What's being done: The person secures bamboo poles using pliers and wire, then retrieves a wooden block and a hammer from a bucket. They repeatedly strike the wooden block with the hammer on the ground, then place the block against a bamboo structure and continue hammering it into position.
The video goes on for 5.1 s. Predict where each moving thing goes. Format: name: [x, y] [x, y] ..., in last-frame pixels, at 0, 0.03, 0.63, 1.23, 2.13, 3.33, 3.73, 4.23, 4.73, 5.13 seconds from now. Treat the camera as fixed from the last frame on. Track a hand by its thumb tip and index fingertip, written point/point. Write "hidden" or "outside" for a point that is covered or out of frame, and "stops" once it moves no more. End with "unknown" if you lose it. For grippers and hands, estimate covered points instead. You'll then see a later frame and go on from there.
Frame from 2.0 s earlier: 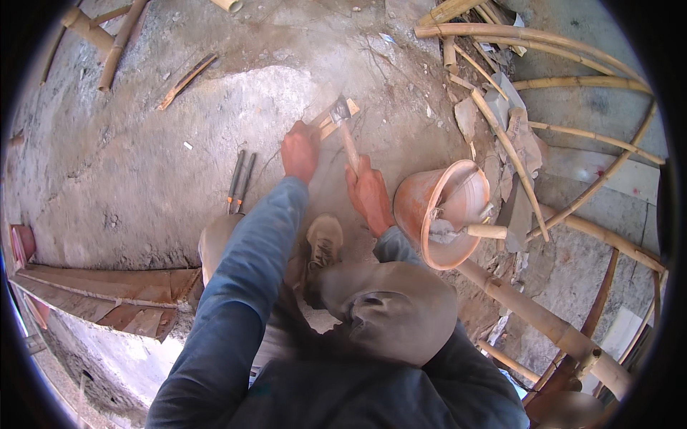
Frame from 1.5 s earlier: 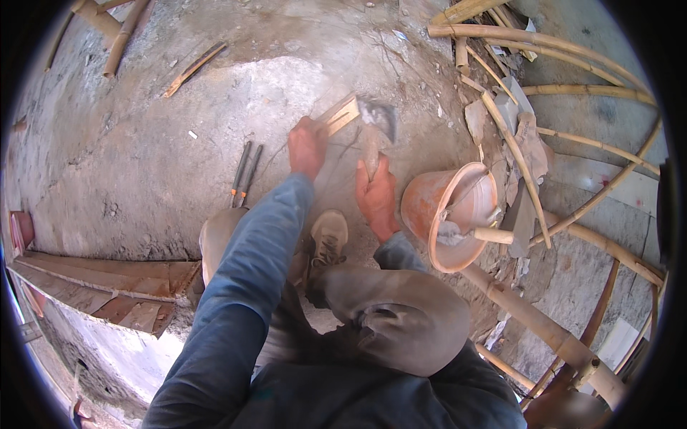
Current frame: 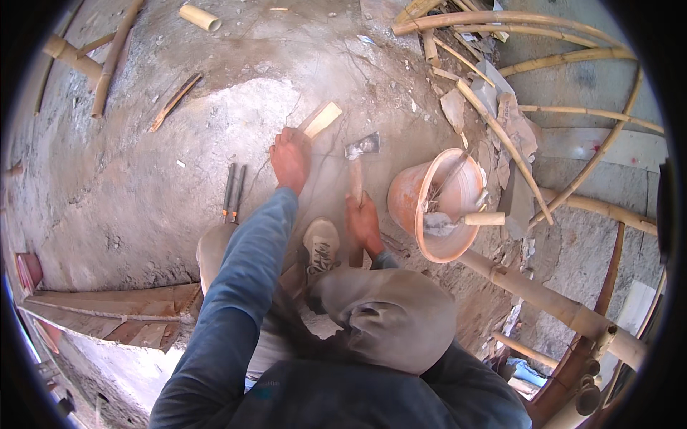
hatchet with wooden handle: [356, 178] [355, 176] [330, 147] [335, 145] [327, 146] [359, 157] [358, 159] [348, 154] [344, 147] [340, 150]
left hand: [306, 143]/[305, 137] [305, 142]/[304, 138] [304, 137]/[302, 134] [301, 134]/[300, 132] [298, 133]/[290, 135] [317, 124]/[318, 117] [322, 113]/[319, 110] [324, 124]/[322, 118] [323, 128]/[323, 125] [320, 129]/[322, 125]
right hand: [347, 192]/[348, 199] [346, 192]/[347, 198] [331, 174]/[341, 176] [333, 170]/[342, 173] [328, 170]/[338, 168] [348, 181]/[351, 185] [347, 181]/[349, 185] [337, 182]/[339, 186] [336, 174]/[346, 176] [336, 180]/[348, 179]

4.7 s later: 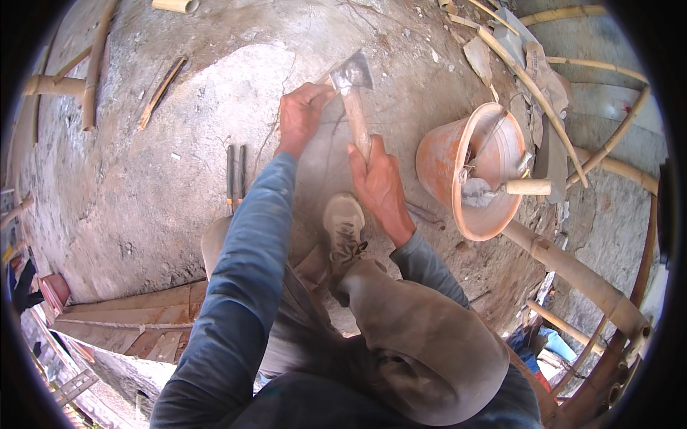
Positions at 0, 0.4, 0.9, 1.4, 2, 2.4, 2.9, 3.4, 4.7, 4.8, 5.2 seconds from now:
hatchet with wooden handle: [356, 114] [352, 117] [365, 105] [368, 114] [369, 107] [356, 113] [362, 101] [361, 111] [375, 117] [369, 120] [378, 125]

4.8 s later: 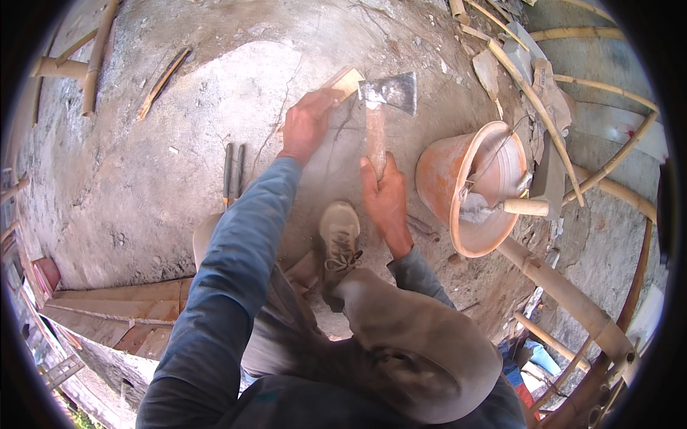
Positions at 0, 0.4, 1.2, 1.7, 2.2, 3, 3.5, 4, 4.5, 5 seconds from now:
hatchet with wooden handle: [376, 129] [384, 136] [369, 126] [375, 128] [360, 129] [368, 144] [361, 131] [395, 161] [364, 113] [420, 167]
wooden block: [337, 89] [340, 90] [337, 86] [329, 97] [332, 98] [332, 99] [328, 102] [337, 98] [322, 94] [335, 98]
left hand: [326, 103]/[341, 91] [332, 103]/[339, 94] [336, 105]/[336, 92] [324, 119]/[309, 102] [329, 119]/[315, 99] [325, 120]/[314, 95] [325, 116]/[312, 93] [328, 117]/[317, 94] [321, 118]/[309, 95] [328, 120]/[317, 95]
right hand: [364, 159]/[370, 163] [364, 158]/[374, 160] [362, 159]/[373, 163] [359, 154]/[370, 159] [355, 163]/[368, 162] [358, 165]/[370, 162] [359, 165]/[372, 164] [361, 157]/[375, 149] [354, 145]/[369, 148] [375, 168]/[382, 165]

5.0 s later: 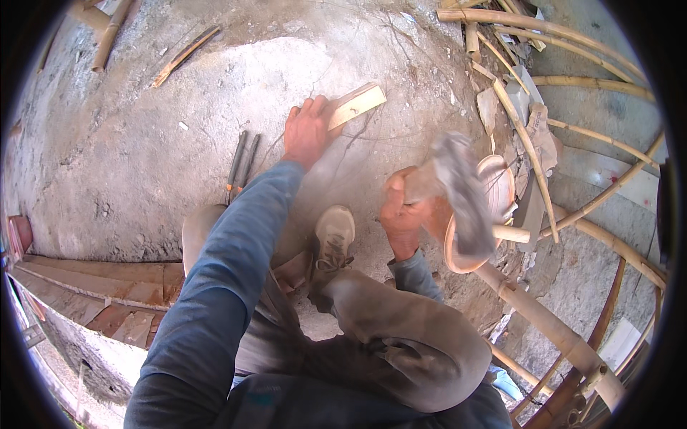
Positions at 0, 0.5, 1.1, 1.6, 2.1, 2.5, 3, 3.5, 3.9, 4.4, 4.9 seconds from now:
hatchet with wooden handle: [432, 182] [383, 149] [371, 148] [386, 173] [370, 172] [378, 176] stops
wooden block: [350, 108] [343, 107] [348, 108] [343, 102] [315, 70] [168, 70] [187, 85] [210, 78] [250, 80] [287, 95] [297, 104]
pliers with orange-banded handles: [243, 166] [243, 166] [243, 166] [243, 166] [243, 166] [243, 166] [286, 190] [291, 193] [335, 187] [354, 188] [353, 192]
left hand: [339, 127]/[333, 102] [336, 127]/[330, 102] [339, 127]/[336, 104] [332, 123]/[323, 109] [307, 100]/[302, 89] [179, 75]/[172, 66] [189, 92]/[178, 73] [194, 76]/[215, 66] [242, 76]/[254, 65] [273, 84]/[289, 82] [291, 96]/[297, 102]
right hand: [390, 178]/[393, 177] [364, 171]/[375, 174] [365, 176]/[378, 176] [367, 197]/[375, 196] [365, 207]/[377, 200] [275, 193]/[259, 186] [266, 214]/[259, 206] [281, 211]/[274, 185] [320, 198]/[318, 170] [345, 207]/[332, 182] [342, 217]/[325, 199]

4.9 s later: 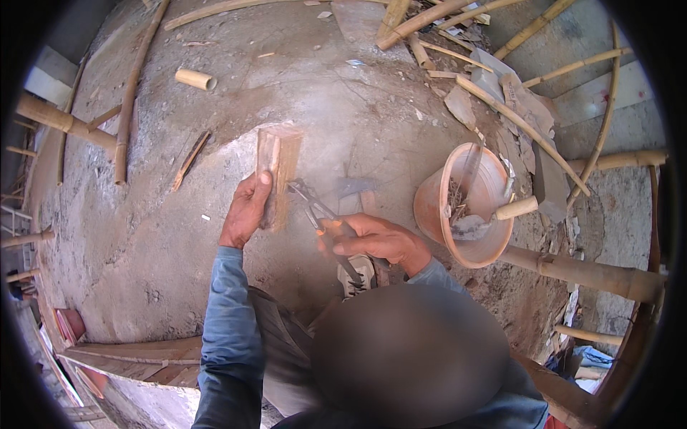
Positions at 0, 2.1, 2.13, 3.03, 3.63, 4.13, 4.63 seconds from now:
wooden block: [277, 176] [259, 192] [260, 197] [282, 199] [280, 192] [269, 195] [303, 199]
pliers with orange-banded handles: [325, 225] [360, 232] [354, 231] [326, 243] [305, 244] [299, 240] [339, 248]
left hand: [267, 172]/[280, 174] [243, 171]/[274, 186] [250, 178]/[269, 189] [276, 195]/[276, 200] [275, 183]/[277, 198] [266, 182]/[271, 201] [295, 174]/[298, 171]
right hand: [335, 251]/[320, 241] [369, 251]/[357, 226] [369, 253]/[356, 230] [343, 264]/[320, 256] [293, 255]/[294, 264] [286, 246]/[286, 253] [337, 260]/[338, 262]

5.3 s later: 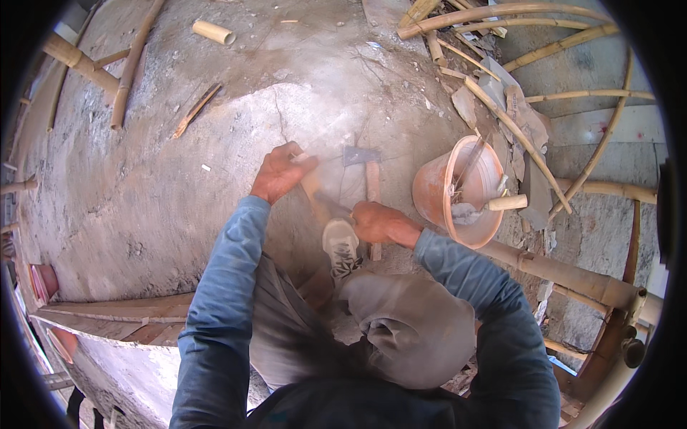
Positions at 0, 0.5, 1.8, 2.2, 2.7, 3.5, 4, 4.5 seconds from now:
wooden block: [311, 187] [304, 201] [315, 203] [313, 197] [302, 197] [283, 196] [279, 192] [287, 189]
pliers with orange-banded handles: [342, 211] [333, 213] [335, 220] [339, 215] [364, 228] [409, 251] [391, 269] [391, 269]
left hand: [317, 161]/[306, 161] [298, 160]/[293, 159] [299, 162]/[292, 162] [298, 157]/[290, 161] [285, 158]/[280, 163] [267, 158]/[262, 158] [266, 154]/[262, 147] [269, 148]/[266, 141]
right hand: [357, 225]/[362, 221] [352, 228]/[353, 220] [338, 231]/[339, 224] [345, 225]/[350, 219] [341, 235]/[334, 222] [402, 250]/[392, 236] [451, 198]/[445, 195] [441, 161]/[438, 163]

